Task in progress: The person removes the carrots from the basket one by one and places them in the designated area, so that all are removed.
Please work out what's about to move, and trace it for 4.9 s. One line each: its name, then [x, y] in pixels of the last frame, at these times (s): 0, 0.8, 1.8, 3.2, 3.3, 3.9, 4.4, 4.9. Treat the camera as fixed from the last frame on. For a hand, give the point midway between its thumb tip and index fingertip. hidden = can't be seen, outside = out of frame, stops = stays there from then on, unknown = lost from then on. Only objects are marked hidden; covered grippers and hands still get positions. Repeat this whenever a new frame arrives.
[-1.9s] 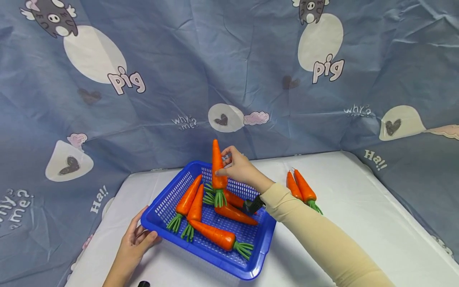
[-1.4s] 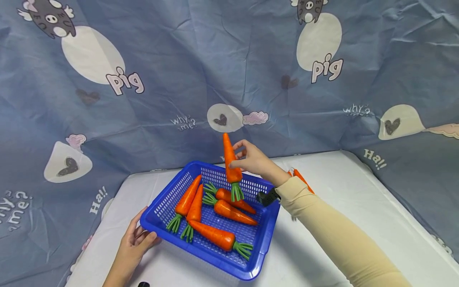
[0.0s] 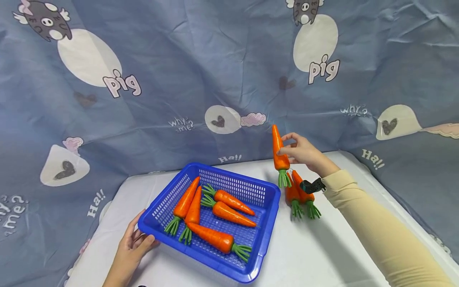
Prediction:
orange toy carrot with green top: [280, 152] [301, 159] [313, 175] [312, 184] stops
right hand: [274, 146] [294, 154] [306, 171] [307, 179] [307, 179] [289, 162] [245, 171] [206, 203]

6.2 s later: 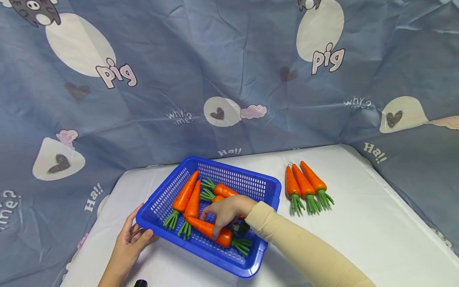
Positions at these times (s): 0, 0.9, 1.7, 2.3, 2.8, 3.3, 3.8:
orange toy carrot with green top: [214, 233] [214, 233] [212, 226] [218, 218] [220, 208] [226, 200] [229, 195]
right hand: [203, 231] [207, 232] [204, 226] [209, 217] [212, 208] [218, 199] [221, 194]

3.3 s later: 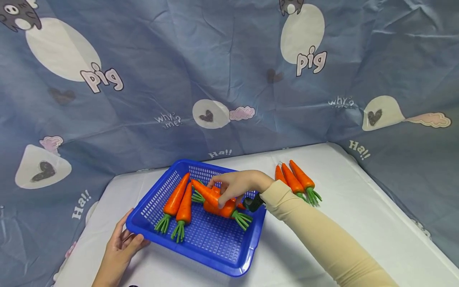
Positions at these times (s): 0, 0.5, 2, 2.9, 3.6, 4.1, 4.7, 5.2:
orange toy carrot with green top: [217, 201] [220, 196] [242, 179] [262, 173] [284, 168] [299, 166] [315, 168] [316, 169]
right hand: [208, 200] [211, 195] [231, 176] [252, 170] [273, 164] [291, 163] [308, 164] [308, 165]

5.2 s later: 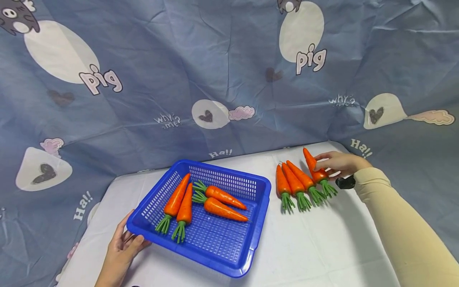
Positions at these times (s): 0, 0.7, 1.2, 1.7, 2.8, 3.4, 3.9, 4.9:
right hand: [309, 164] [316, 167] [314, 171] [313, 174] [315, 169] [295, 154] [277, 153] [225, 169]

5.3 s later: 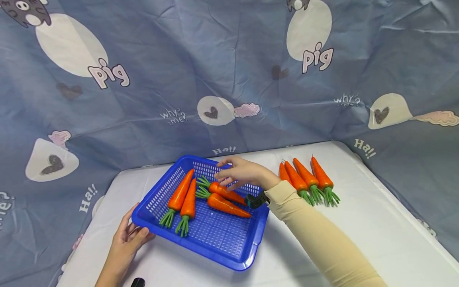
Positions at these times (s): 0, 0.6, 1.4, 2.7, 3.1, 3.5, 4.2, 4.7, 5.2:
orange toy carrot with green top: [180, 194] [180, 194] [180, 194] [180, 194] [180, 193] [177, 194] [177, 193] [175, 193] [170, 191]
right hand: [211, 171] [191, 178] [181, 185] [176, 185] [175, 185] [176, 184] [176, 185] [173, 185] [167, 188]

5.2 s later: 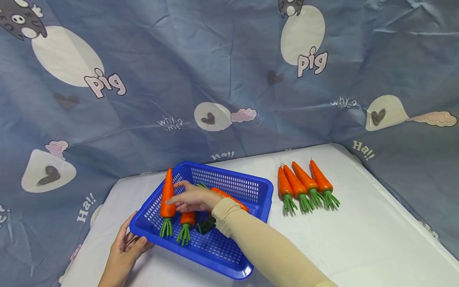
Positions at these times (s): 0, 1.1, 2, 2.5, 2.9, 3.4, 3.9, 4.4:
orange toy carrot with green top: [168, 198] [158, 201] [167, 194] [176, 188] [181, 186] [203, 182] [226, 182] [251, 184]
right hand: [165, 195] [157, 211] [165, 203] [173, 197] [179, 196] [202, 192] [223, 193] [248, 194]

